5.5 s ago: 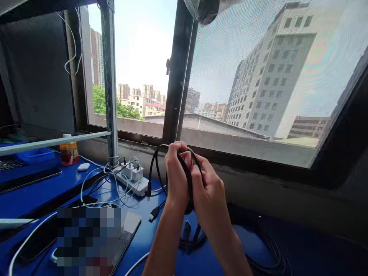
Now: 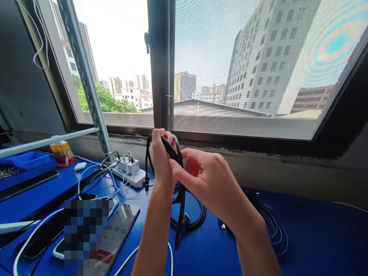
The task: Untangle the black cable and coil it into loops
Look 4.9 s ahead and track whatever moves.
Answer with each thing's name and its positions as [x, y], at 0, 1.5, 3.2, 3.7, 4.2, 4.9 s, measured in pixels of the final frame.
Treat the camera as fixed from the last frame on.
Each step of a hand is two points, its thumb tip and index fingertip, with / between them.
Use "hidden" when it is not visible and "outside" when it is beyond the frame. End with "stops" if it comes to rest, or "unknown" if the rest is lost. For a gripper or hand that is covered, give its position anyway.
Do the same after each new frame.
black cable: [178, 172] [151, 169] [179, 163] [162, 167] [140, 157] [189, 137]
left hand: [163, 128]/[166, 145] [142, 128]/[140, 147] unknown
right hand: [170, 163]/[182, 178] [143, 173]/[140, 161] [173, 156]/[169, 159] [157, 161]/[153, 150] [141, 180]/[132, 171] [194, 140]/[189, 142]

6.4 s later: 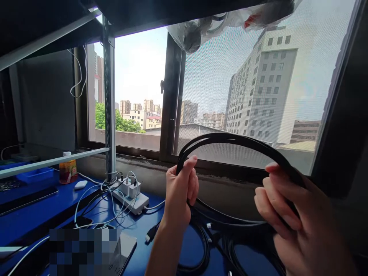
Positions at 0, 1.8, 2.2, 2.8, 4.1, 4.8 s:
black cable: [230, 157] [217, 181] [215, 166] [249, 154] [227, 158] [226, 159]
right hand: [257, 169]/[256, 175] [212, 180]/[207, 180] [219, 174]/[221, 174] [297, 161]/[287, 165] [259, 160]/[252, 159] [252, 163]/[246, 163]

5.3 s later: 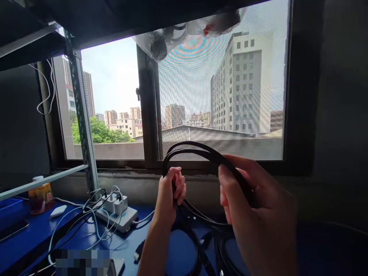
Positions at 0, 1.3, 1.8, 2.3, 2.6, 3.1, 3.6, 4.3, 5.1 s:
black cable: [204, 165] [190, 166] [191, 166] [212, 165] [211, 164] [197, 164] [193, 163] [192, 164] [195, 164]
left hand: [184, 168]/[176, 186] [169, 164]/[160, 184] [174, 164]/[166, 182] [187, 166]/[178, 186] [189, 167]/[179, 186] [173, 166]/[165, 186] [171, 166]/[162, 184] [170, 167]/[162, 184] [176, 166]/[168, 183]
right hand: [217, 168]/[210, 165] [196, 171]/[190, 172] [195, 170]/[189, 175] [211, 169]/[208, 168] [217, 158]/[222, 153] [207, 165]/[208, 162] [207, 165]/[208, 149] [205, 164]/[201, 150] [204, 163]/[203, 148]

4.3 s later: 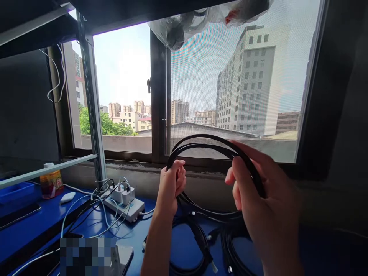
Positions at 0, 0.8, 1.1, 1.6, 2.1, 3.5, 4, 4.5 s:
black cable: [213, 159] [214, 161] [212, 161] [212, 162] [214, 163] [209, 163] [211, 164] [230, 164]
left hand: [186, 162]/[177, 179] [189, 161]/[182, 177] [187, 159]/[180, 177] [188, 159]/[181, 177] [189, 164]/[184, 178] stops
right hand: [233, 160]/[226, 145] [230, 159]/[227, 144] [225, 160]/[222, 147] [227, 160]/[221, 150] [227, 160]/[220, 153] [220, 164]/[213, 156] [222, 162]/[214, 155] [235, 162]/[224, 153]

